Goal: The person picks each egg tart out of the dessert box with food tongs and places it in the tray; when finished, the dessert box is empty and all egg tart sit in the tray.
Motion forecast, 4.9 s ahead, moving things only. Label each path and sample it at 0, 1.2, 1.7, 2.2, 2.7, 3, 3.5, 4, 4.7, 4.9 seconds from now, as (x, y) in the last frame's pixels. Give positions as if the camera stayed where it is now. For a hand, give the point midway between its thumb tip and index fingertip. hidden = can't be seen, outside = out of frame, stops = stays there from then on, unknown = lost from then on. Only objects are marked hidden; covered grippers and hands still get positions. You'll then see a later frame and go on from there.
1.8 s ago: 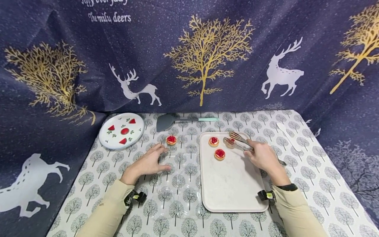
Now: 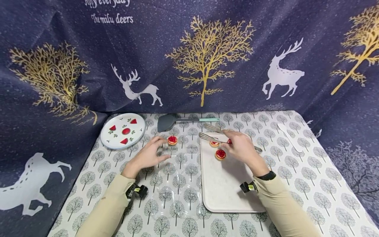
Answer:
metal food tongs: (227, 140) (203, 137) (198, 137) (194, 137) (192, 138) stops
left hand: (168, 149) (167, 140) stops
right hand: (221, 138) (195, 136) (190, 137) (186, 138) (184, 139) (184, 140) stops

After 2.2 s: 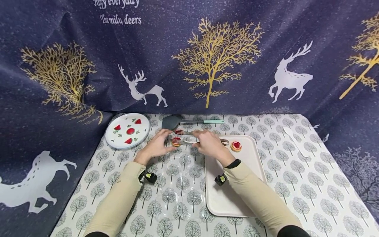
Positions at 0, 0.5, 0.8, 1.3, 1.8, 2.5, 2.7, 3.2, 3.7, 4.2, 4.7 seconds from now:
metal food tongs: (198, 139) (197, 140) (197, 140) (195, 139) (195, 139) (195, 139) (195, 139) (198, 139) (204, 138) (213, 138) (223, 139)
red-topped egg tart: (176, 142) (176, 142) (176, 142) (176, 140) (177, 140) (176, 140) (176, 140) (179, 139) (184, 137) (193, 135) (202, 135)
right hand: (191, 139) (189, 141) (188, 141) (188, 143) (188, 143) (188, 144) (188, 144) (190, 142) (199, 140) (205, 138) (218, 140)

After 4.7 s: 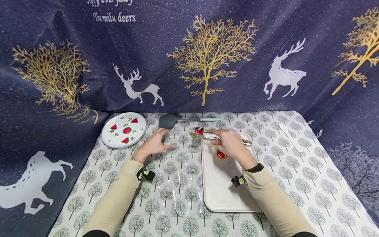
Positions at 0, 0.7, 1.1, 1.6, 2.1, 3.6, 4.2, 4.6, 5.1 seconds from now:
metal food tongs: (219, 137) (231, 142) (240, 145) (249, 151) (257, 156) (260, 162) (261, 161) (266, 160) (275, 161)
red-topped egg tart: (199, 133) (213, 135) (219, 138) (229, 143) (235, 146) (238, 154) (237, 157) stops
right hand: (214, 137) (224, 140) (233, 143) (243, 149) (250, 153) (255, 160) (256, 160) (260, 158) (270, 157)

